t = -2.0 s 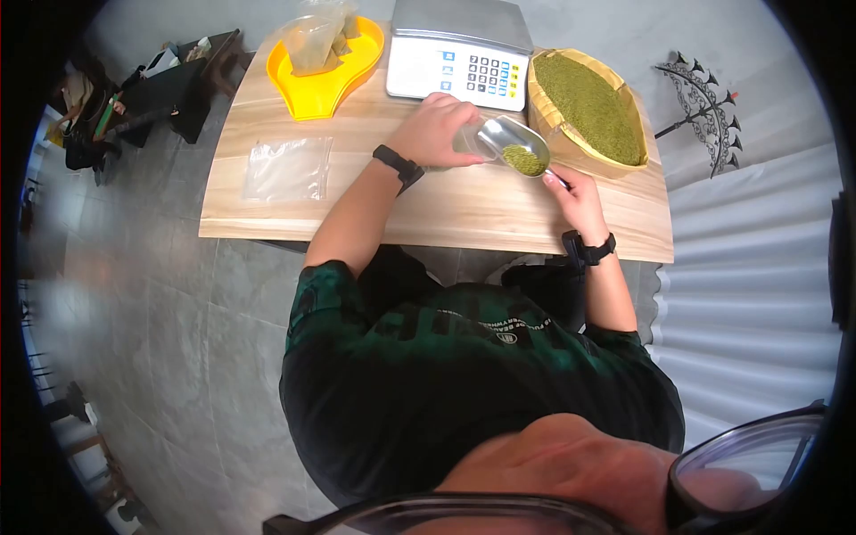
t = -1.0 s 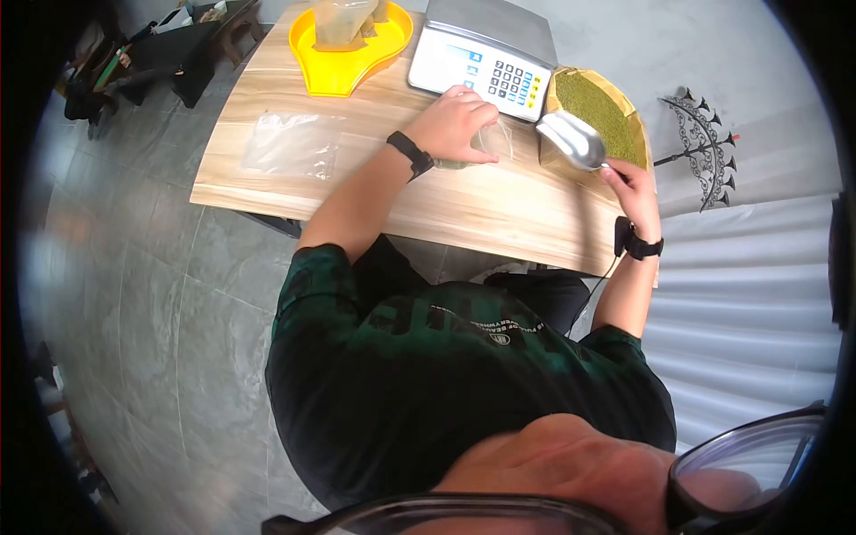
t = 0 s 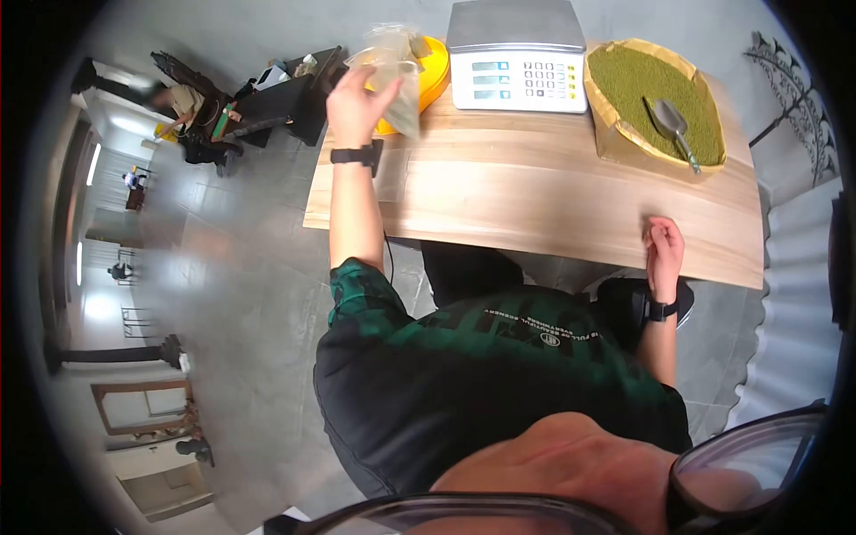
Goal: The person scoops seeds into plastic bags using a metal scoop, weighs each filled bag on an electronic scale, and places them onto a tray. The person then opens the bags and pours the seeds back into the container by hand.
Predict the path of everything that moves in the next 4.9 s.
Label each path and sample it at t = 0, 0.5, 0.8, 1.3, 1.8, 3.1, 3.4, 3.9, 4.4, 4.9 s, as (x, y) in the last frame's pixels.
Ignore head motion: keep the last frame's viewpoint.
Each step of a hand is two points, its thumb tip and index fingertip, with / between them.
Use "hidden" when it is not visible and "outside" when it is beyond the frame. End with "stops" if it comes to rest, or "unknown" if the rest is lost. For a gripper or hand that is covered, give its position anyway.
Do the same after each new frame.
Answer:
clear plastic zip bag: (397, 96) (386, 76) (380, 77) (373, 81) (416, 23) (504, 4) stops
left hand: (396, 78)/(372, 70) (379, 59)/(356, 75) (366, 55)/(352, 71) (367, 87)/(357, 88) outside (531, 99)/(534, 112) (540, 115)/(547, 131) (541, 125)/(545, 147) (535, 120)/(546, 138) (534, 126)/(538, 146)
right hand: (654, 226)/(652, 217) (651, 227)/(647, 220) (651, 227)/(647, 220) (650, 225)/(646, 218) (651, 225)/(647, 220) (641, 209)/(637, 208) (568, 118)/(564, 117) (544, 120)/(539, 120) stops

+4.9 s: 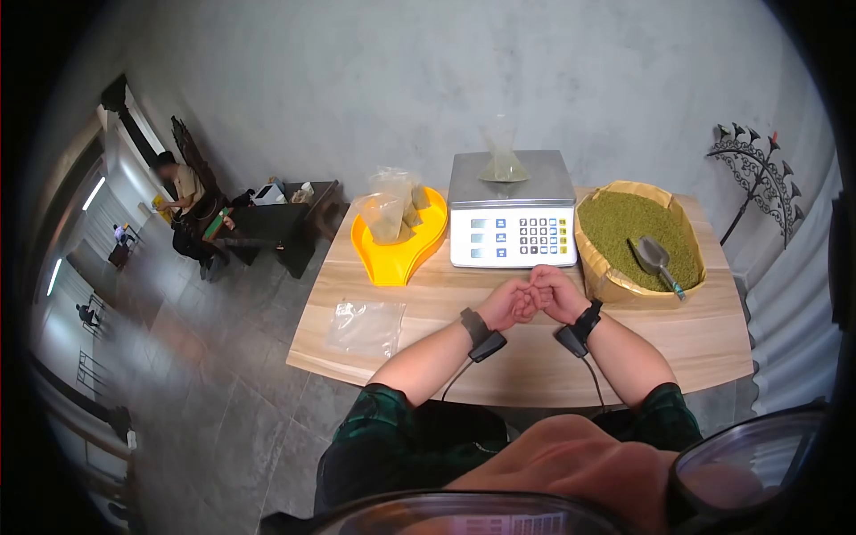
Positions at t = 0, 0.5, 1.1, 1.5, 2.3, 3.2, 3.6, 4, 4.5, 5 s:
clear plastic zip bag: (503, 158) (503, 158) (503, 158) (503, 158) (503, 158) (503, 158) (503, 158) (503, 158) (503, 158) (480, 162)
left hand: (529, 283)/(533, 303) (528, 284)/(536, 304) (529, 284)/(536, 305) (530, 285)/(536, 305) (530, 286)/(538, 306) (529, 286)/(535, 307) (529, 288)/(535, 308) (530, 288)/(535, 310) (516, 204)/(512, 196) (456, 136)/(452, 142)

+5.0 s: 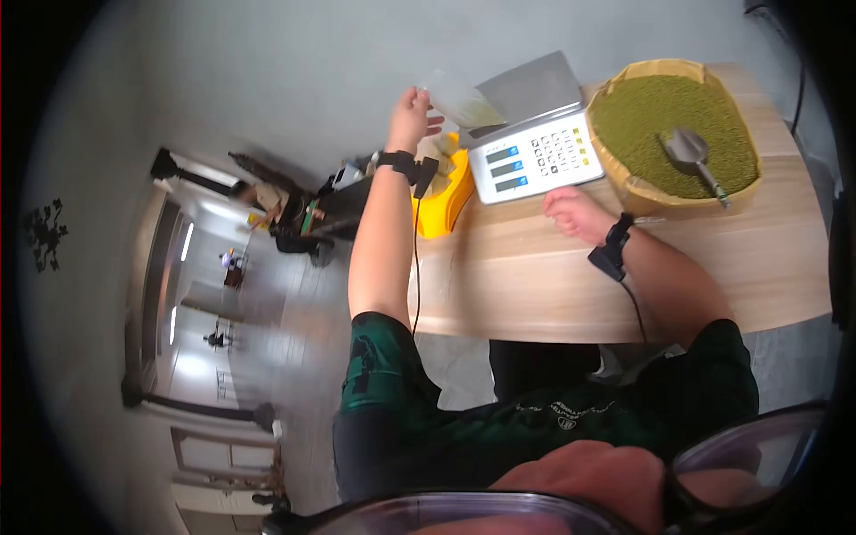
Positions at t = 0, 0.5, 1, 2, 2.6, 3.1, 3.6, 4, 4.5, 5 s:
metal scoop: (687, 150) (687, 150) (687, 150) (687, 150) (687, 150) (687, 150) (690, 148) (695, 138) (699, 149) (707, 128)
clear plastic zip bag: (461, 103) (400, 199) (410, 193) (419, 198) stops
clear plastic zip bag: (416, 279) (416, 279) (449, 264) (527, 226) (525, 217) (516, 227) (499, 242) (483, 252) (478, 257) (480, 262)
left hand: (425, 91)/(428, 96) (370, 190)/(378, 191) (403, 195)/(399, 196) (535, 223)/(538, 234) (533, 237)/(529, 232) (539, 255)/(526, 194) (537, 251)/(526, 199) (535, 256)/(523, 204) (533, 260)/(513, 205) (535, 263)/(511, 207)
right hand: (548, 211)/(552, 210) (548, 211)/(551, 210) (548, 209)/(551, 208) (538, 216)/(548, 225) (544, 219)/(539, 219) (544, 217)/(546, 221) (705, 171)/(727, 173) (697, 147)/(711, 144) (707, 165)/(723, 163) (718, 170)/(729, 161)

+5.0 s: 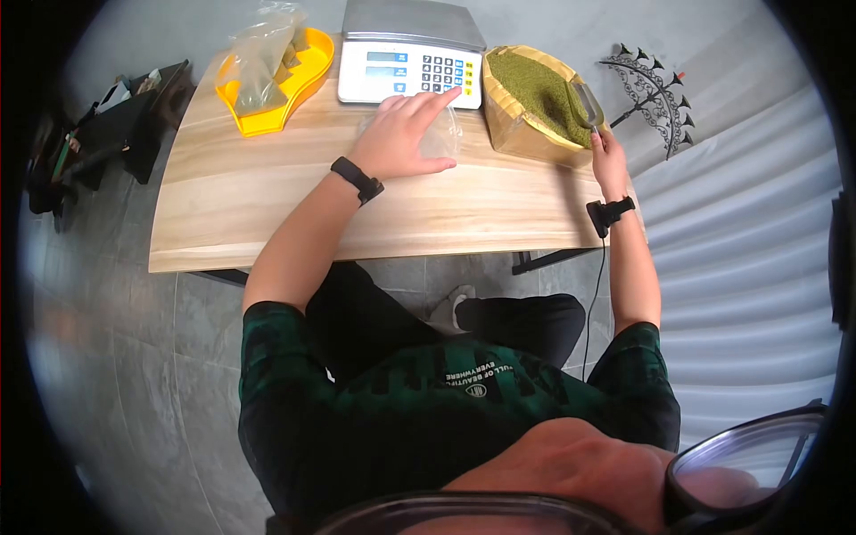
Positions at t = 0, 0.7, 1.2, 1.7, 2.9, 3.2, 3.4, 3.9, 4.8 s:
metal scoop: (587, 107) (490, 137) (474, 140) (561, 109) (583, 105) (571, 107) (518, 131) (470, 143) (548, 113)
right hand: (594, 132)/(596, 131) (533, 170)/(527, 157) (521, 148)/(516, 137) (597, 133)/(592, 126) (591, 139)/(592, 136) (586, 145)/(584, 138) (551, 169)/(546, 156) (515, 149)/(511, 138) (563, 124)/(564, 123)

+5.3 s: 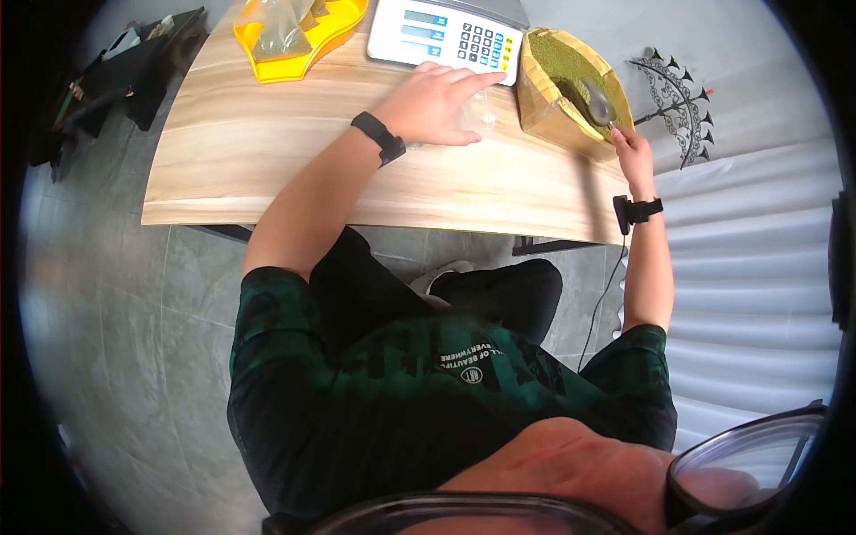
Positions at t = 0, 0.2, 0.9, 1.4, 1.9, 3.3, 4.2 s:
metal scoop: (598, 106) (615, 97) (516, 128) (500, 120) (609, 124) (605, 106) (502, 122)
left hand: (472, 133)/(502, 76) (474, 131)/(503, 75) (475, 134)/(504, 79) (475, 139)/(506, 84) (467, 135)/(499, 88) (469, 132)/(484, 94) (467, 138)/(479, 94)
right hand: (613, 130)/(612, 127) (623, 127)/(623, 122) (560, 161)/(556, 146) (547, 135)/(540, 122) (638, 141)/(637, 133) (615, 140)/(617, 135) (553, 138)/(546, 124)

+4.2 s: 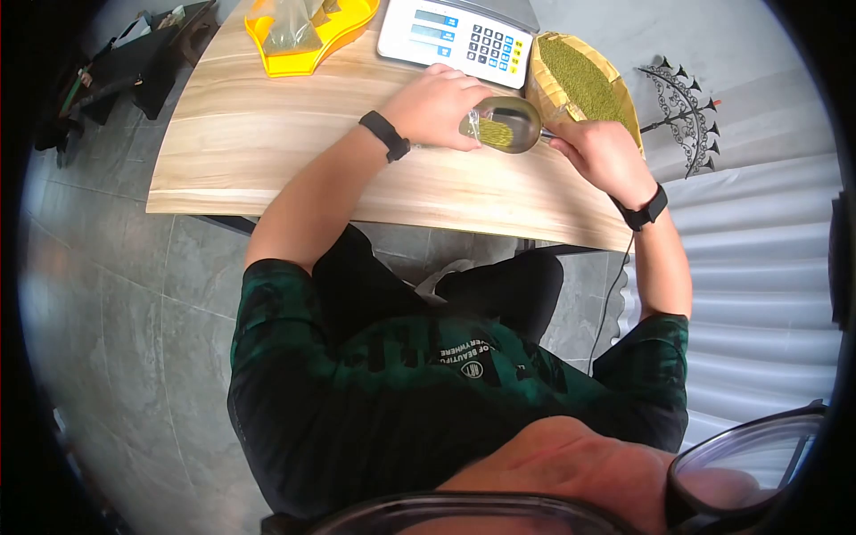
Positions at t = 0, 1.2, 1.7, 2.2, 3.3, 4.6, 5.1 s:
metal scoop: (508, 124) (603, 119) (628, 125) (558, 124) (611, 113) (607, 122) (607, 122)
clear plastic zip bag: (461, 123) (460, 116) (462, 115) (463, 117) (453, 113) outside outside
left hand: (473, 139)/(486, 95) (475, 128)/(484, 83) (472, 133)/(484, 88) (475, 136)/(488, 89) (474, 120)/(477, 83) outside outside
right hand: (558, 142)/(552, 127) (617, 137)/(617, 133) (639, 156)/(640, 150) (589, 167)/(587, 153) (629, 147)/(628, 141) (599, 193)/(599, 186) (602, 192)/(601, 186)

